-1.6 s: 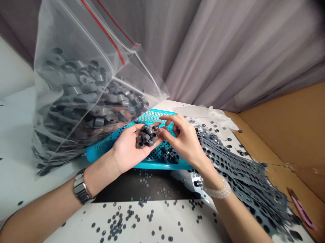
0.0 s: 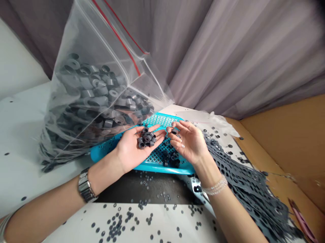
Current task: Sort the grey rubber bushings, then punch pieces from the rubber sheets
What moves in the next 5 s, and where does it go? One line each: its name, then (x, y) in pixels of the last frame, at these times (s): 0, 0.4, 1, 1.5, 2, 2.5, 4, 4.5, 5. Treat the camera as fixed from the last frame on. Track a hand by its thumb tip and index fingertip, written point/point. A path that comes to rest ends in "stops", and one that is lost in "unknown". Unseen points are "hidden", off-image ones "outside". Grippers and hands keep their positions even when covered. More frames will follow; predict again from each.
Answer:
small bunch of grey rubber bushings: (175, 130) (175, 137) (173, 131) (173, 132) (175, 134) (175, 137) (175, 141) stops
right hand: (180, 121)/(176, 126) (159, 137)/(158, 134) (173, 125)/(175, 126) (173, 127)/(167, 121) (177, 123)/(168, 124) (178, 122)/(175, 127) (174, 122)/(173, 133) (158, 134)/(158, 138) (157, 138)/(154, 132)

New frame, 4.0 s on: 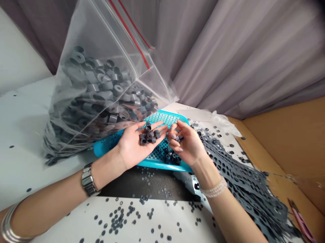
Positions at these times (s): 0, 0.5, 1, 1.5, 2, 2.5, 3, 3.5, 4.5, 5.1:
small bunch of grey rubber bushings: (178, 138) (176, 135) (176, 138) (178, 138) (181, 139) (180, 138) (179, 137) (177, 136) (178, 136) (183, 129)
left hand: (149, 123)/(159, 120) (146, 123)/(155, 120) (148, 123)/(158, 120) (157, 126)/(159, 117) (153, 130)/(157, 120) (156, 129)/(158, 119) (157, 130)/(156, 118) (154, 124)/(157, 114) stops
right hand: (177, 120)/(176, 130) (161, 131)/(161, 135) (160, 135)/(157, 129) (164, 130)/(162, 129) (172, 124)/(175, 130) (184, 120)/(184, 132) (161, 129)/(162, 128) (164, 128)/(165, 124) (163, 132)/(161, 134) (184, 125)/(183, 124)

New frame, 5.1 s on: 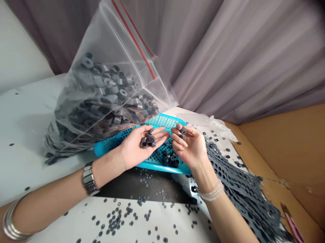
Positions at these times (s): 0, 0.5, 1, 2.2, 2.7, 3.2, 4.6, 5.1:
small bunch of grey rubber bushings: (181, 132) (193, 67) hidden hidden hidden hidden hidden hidden
small bunch of grey rubber bushings: hidden hidden hidden hidden hidden (180, 138) (172, 135) (173, 144)
right hand: (182, 128)/(182, 127) (195, 43)/(185, 57) (202, 61)/(178, 81) (167, 137)/(163, 133) (161, 139)/(157, 136) (182, 134)/(177, 128) (177, 133)/(169, 130) (155, 143)/(156, 142)

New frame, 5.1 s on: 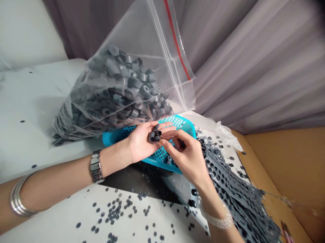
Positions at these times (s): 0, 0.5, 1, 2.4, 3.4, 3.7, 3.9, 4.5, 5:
small bunch of grey rubber bushings: (182, 144) (184, 144) (179, 139) hidden (188, 147) (184, 146) (182, 144) (183, 142) (185, 146)
left hand: (160, 124)/(171, 121) (161, 126)/(170, 122) (160, 125)/(169, 121) (162, 124)/(174, 123) (165, 129)/(174, 125) (167, 131)/(174, 123) (169, 133)/(174, 123) (161, 124)/(172, 123) (161, 123)/(172, 123)
right hand: (163, 140)/(163, 140) (167, 136)/(164, 140) (178, 135)/(177, 135) (166, 134)/(165, 138) (186, 130)/(186, 137) (169, 133)/(169, 131) (167, 137)/(166, 129) (180, 129)/(180, 137) (186, 128)/(181, 138)

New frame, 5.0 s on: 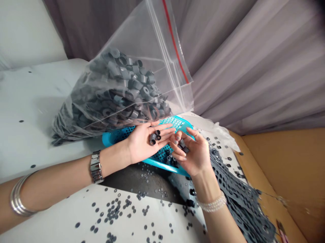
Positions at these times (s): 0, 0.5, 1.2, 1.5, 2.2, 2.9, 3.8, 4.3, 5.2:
handful of grey rubber bushings: (155, 137) (155, 137) (156, 137) (155, 137) (154, 139) (154, 138) (153, 140) (153, 140) (165, 137)
small bunch of grey rubber bushings: (183, 146) (177, 147) (185, 143) (188, 141) (185, 144) (188, 144) (189, 144) (189, 143) hidden
left hand: (161, 124)/(171, 124) (162, 125)/(171, 124) (165, 129)/(171, 126) unknown
right hand: (185, 128)/(180, 138) (164, 141)/(160, 141) (170, 134)/(171, 138) (174, 133)/(172, 132) (170, 139)/(170, 135) (191, 128)/(187, 137) (186, 128)/(183, 131) (189, 125)/(186, 135) (172, 134)/(172, 139)

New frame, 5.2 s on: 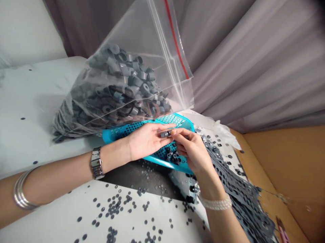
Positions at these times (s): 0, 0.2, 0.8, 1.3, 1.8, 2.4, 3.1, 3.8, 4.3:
small bunch of grey rubber bushings: hidden hidden (186, 142) (192, 141) (198, 140) (184, 143) (188, 140) (196, 138) (196, 136)
left hand: (168, 127)/(174, 124) (169, 133)/(175, 125) (168, 132)/(175, 125) (169, 131)/(176, 124) (165, 134)/(175, 125) (165, 128)/(172, 121) (170, 130)/(174, 120) (170, 134)/(178, 124) (171, 133)/(177, 124)
right hand: (172, 131)/(172, 136) (175, 130)/(174, 134) (174, 136)/(169, 128) (174, 136)/(172, 128) (199, 124)/(194, 130) (169, 135)/(165, 131) (173, 131)/(170, 132) (181, 130)/(178, 126) (181, 129)/(178, 127)

